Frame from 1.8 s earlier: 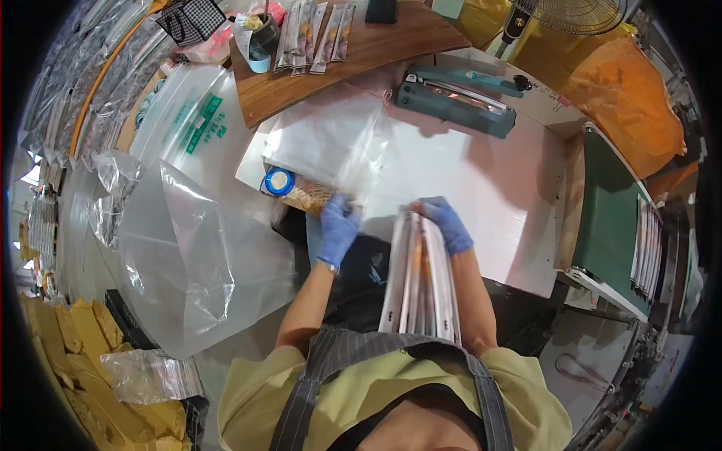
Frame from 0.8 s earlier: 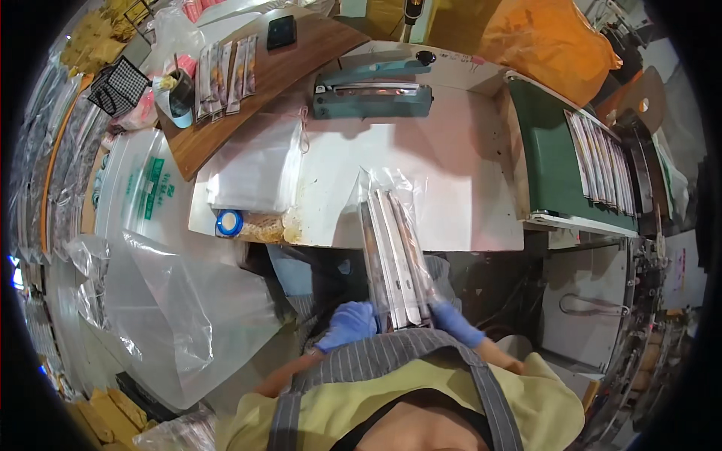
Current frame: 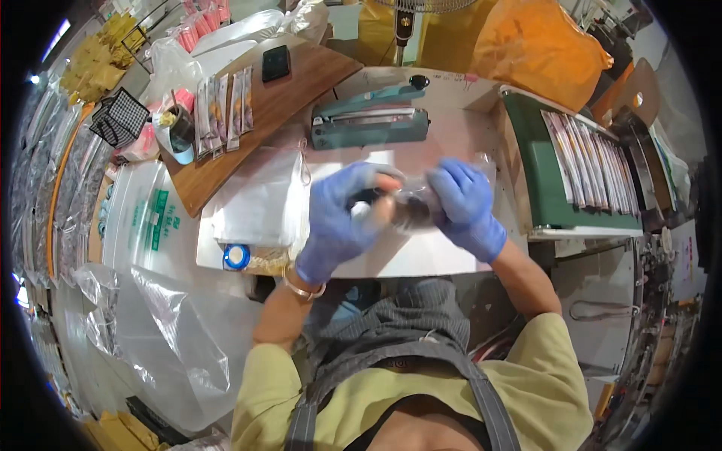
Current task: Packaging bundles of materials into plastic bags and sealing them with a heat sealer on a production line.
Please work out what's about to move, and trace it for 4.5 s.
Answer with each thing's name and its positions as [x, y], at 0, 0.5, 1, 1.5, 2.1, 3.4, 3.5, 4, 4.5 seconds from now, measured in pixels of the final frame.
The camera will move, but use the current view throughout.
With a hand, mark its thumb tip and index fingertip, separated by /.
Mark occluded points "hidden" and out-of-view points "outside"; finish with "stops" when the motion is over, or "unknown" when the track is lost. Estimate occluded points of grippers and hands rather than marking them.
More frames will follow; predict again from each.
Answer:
bundle of long printed packets: [406, 210] [430, 188] [368, 194] [346, 215] [351, 209] stops
clear plastic bag: [408, 203] [426, 179] [367, 189] [346, 209] stops
bundle of long printed packets: [590, 165] [590, 165] [590, 165] [590, 165] [590, 165] [565, 152] [562, 146] [489, 178] [527, 117]
clear plastic bag: hidden hidden hidden [267, 209] [291, 197] stops
teal heat sealer with lever arm: [370, 121] [351, 120] [364, 126] stops
left hand: [394, 192]/[391, 170] [415, 152]/[413, 145] [337, 241]/[329, 230] [274, 210]/[268, 205] [285, 213]/[274, 194] [475, 175]/[459, 155] [469, 160]/[449, 146] [456, 174]/[417, 146] [463, 189]/[434, 119]
right hand: [430, 185]/[433, 172] [394, 61]/[395, 60] [417, 96]/[415, 93] [338, 215]/[343, 199] [333, 219]/[337, 208] [588, 154]/[587, 154] [558, 144]/[557, 145] [459, 148]/[474, 154] [478, 189]/[483, 138]

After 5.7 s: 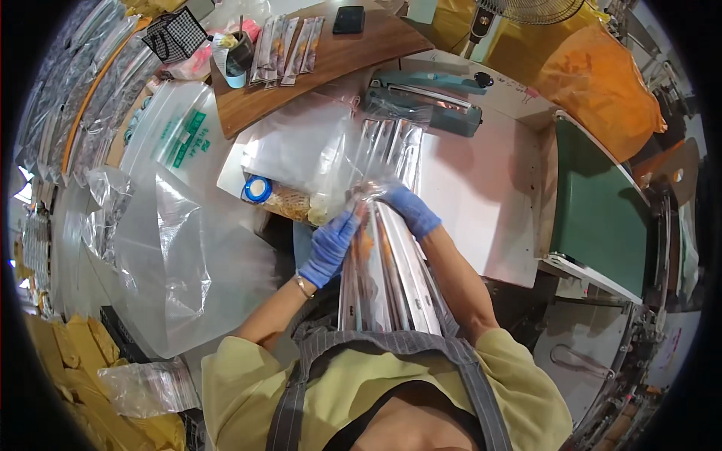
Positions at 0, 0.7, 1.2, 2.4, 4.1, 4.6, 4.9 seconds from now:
bundle of long printed packets: [389, 152] [389, 152] [389, 152] [373, 164] hidden hidden hidden
clear plastic bag: [389, 150] [389, 150] [389, 150] [373, 164] hidden hidden hidden
bundle of long printed packets: [389, 271] [546, 183] [503, 145] [393, 166] [230, 257] [207, 259] [207, 259]
clear plastic bag: [355, 180] [512, 177] [488, 153] [387, 166] [231, 257] [207, 259] [207, 259]
large translucent plastic sack: [190, 265] [190, 265] [190, 265] hidden [216, 262] [201, 259] [201, 259]
left hand: [349, 223]/[365, 202] [467, 109]/[488, 103] [494, 191]/[492, 140] [368, 168]/[350, 142] [171, 238]/[152, 213] [308, 151]/[303, 151] [332, 156]/[329, 157]
right hand: [372, 190]/[367, 172] [562, 215]/[566, 212] [511, 137]/[517, 125] [425, 128]/[450, 129] [249, 249]/[238, 239] [410, 213]/[406, 205] [364, 184]/[369, 179]

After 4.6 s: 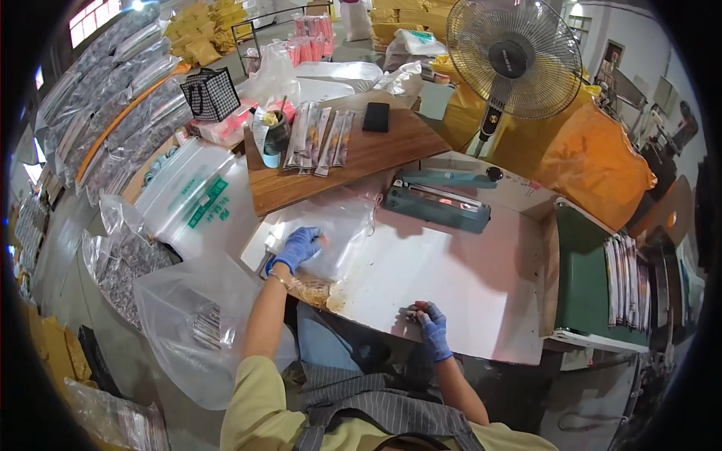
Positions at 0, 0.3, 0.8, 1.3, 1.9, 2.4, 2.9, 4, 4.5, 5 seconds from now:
bundle of long printed packets: [627, 282] [627, 282] [627, 282] [627, 282] [627, 282] [627, 282] [600, 276] [544, 280] [584, 260] [608, 268]
clear plastic bag: [333, 231] [345, 234] [350, 223] [339, 239] [367, 246] stops
left hand: [325, 244]/[319, 244] [349, 253]/[345, 253] [342, 234]/[339, 243] [330, 242]/[326, 216] [413, 286]/[419, 267] [490, 275]/[493, 256] [527, 276]/[521, 257] [531, 249]/[494, 236] [545, 286]/[535, 244] [554, 318]/[549, 231]
right hand: [419, 312]/[416, 305] [378, 284]/[382, 279] [359, 255]/[366, 252] [371, 275]/[375, 275] [474, 294]/[482, 286] [618, 331]/[625, 329] [641, 296]/[647, 304] [546, 244]/[547, 248] [552, 278]/[547, 259] [572, 301]/[589, 237]

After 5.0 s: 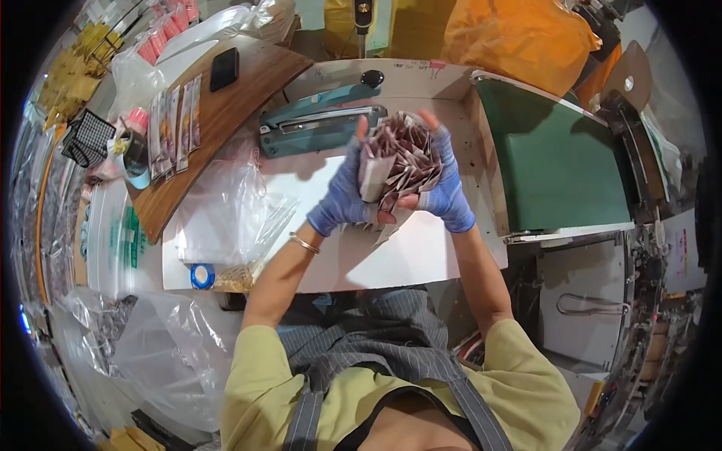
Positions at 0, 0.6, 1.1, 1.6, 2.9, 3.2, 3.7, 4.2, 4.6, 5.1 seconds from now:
bundle of long printed packets: [398, 163] [342, 315] [343, 306] [345, 269] [397, 244] [404, 241] [354, 174] [336, 191] [320, 212] [316, 197]
clear plastic bag: [243, 212] [256, 203] [332, 241] [355, 248] [405, 236] [402, 222] [353, 165] [336, 187] [319, 207] [315, 196]
clear plastic bag: hidden hidden hidden hidden hidden hidden hidden hidden [228, 215] [262, 219]
teal heat sealer with lever arm: [319, 124] [319, 124] [319, 124] [319, 124] [319, 124] [319, 124] [337, 120] [336, 123] [330, 117] [330, 117]
left hand: [393, 228]/[371, 119] [269, 254]/[259, 242] [330, 309]/[346, 298] [369, 313]/[375, 305] [359, 276]/[341, 245] [412, 232]/[393, 189] [340, 140]/[340, 139] [294, 253]/[291, 243] [237, 217]/[233, 218] [256, 202]/[257, 203]
right hand: [402, 207]/[424, 110] [321, 250]/[308, 256] [361, 296]/[366, 255] [310, 233]/[310, 220] [438, 213]/[424, 203] [397, 125]/[406, 125] [371, 65]/[369, 67] [386, 86]/[382, 85] [321, 202]/[322, 182] [278, 206]/[280, 197]

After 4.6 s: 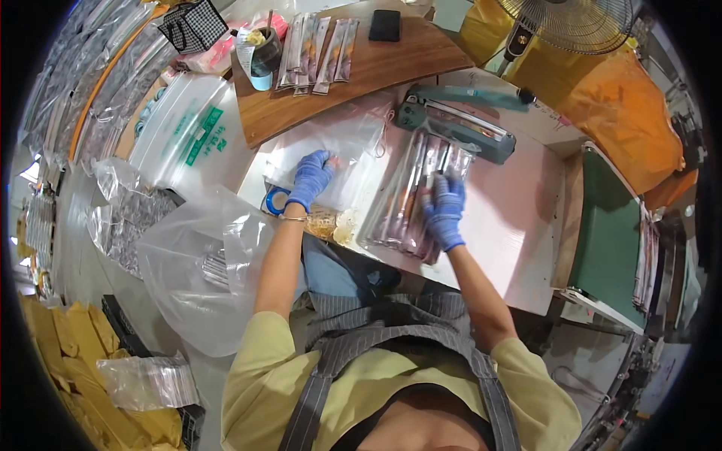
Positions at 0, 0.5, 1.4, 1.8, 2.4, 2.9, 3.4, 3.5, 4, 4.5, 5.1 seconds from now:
bundle of long printed packets: [645, 265] [645, 265] [645, 265] [645, 265] [645, 265] [645, 265] [645, 265] [645, 265] [645, 265] [645, 265] [660, 265]
clear plastic bag: [338, 158] [377, 178] [381, 155] stops
left hand: [341, 164]/[335, 163] [375, 160]/[372, 162] [484, 217]/[492, 197] [491, 174]/[482, 148] [493, 176]/[492, 160] [502, 181]/[501, 164] [505, 186]/[507, 173] [514, 185]/[512, 170] [524, 196]/[534, 183] [537, 208]/[545, 194] [565, 231]/[571, 218]
right hand: [429, 189]/[438, 173] [395, 174]/[399, 167] [621, 284]/[630, 292] [622, 300]/[625, 312] [622, 302]/[625, 313] [624, 303]/[628, 313] [648, 317]/[649, 320] [649, 315]/[651, 320] [654, 319]/[652, 321] [651, 304]/[651, 306] [653, 291]/[650, 295]

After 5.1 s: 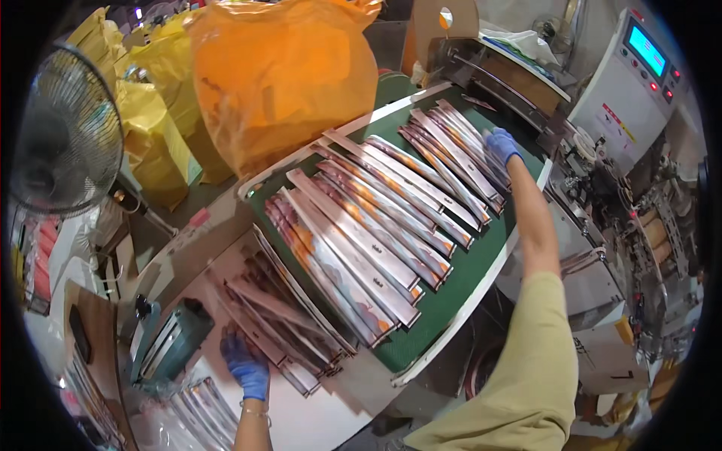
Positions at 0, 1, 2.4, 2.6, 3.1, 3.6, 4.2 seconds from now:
bundle of long printed packets: [361, 231] [272, 383] outside outside outside outside outside
clear plastic bag: [164, 428] [164, 428] [203, 403] [228, 416] [324, 426] [231, 378] [267, 355]
left hand: [253, 341]/[244, 324] [267, 328]/[259, 314] outside outside outside [159, 437]/[156, 435] [265, 392]/[233, 368]
right hand: [492, 134]/[497, 140] [271, 324]/[272, 327] outside outside outside/[364, 449] outside [161, 339]/[160, 329]

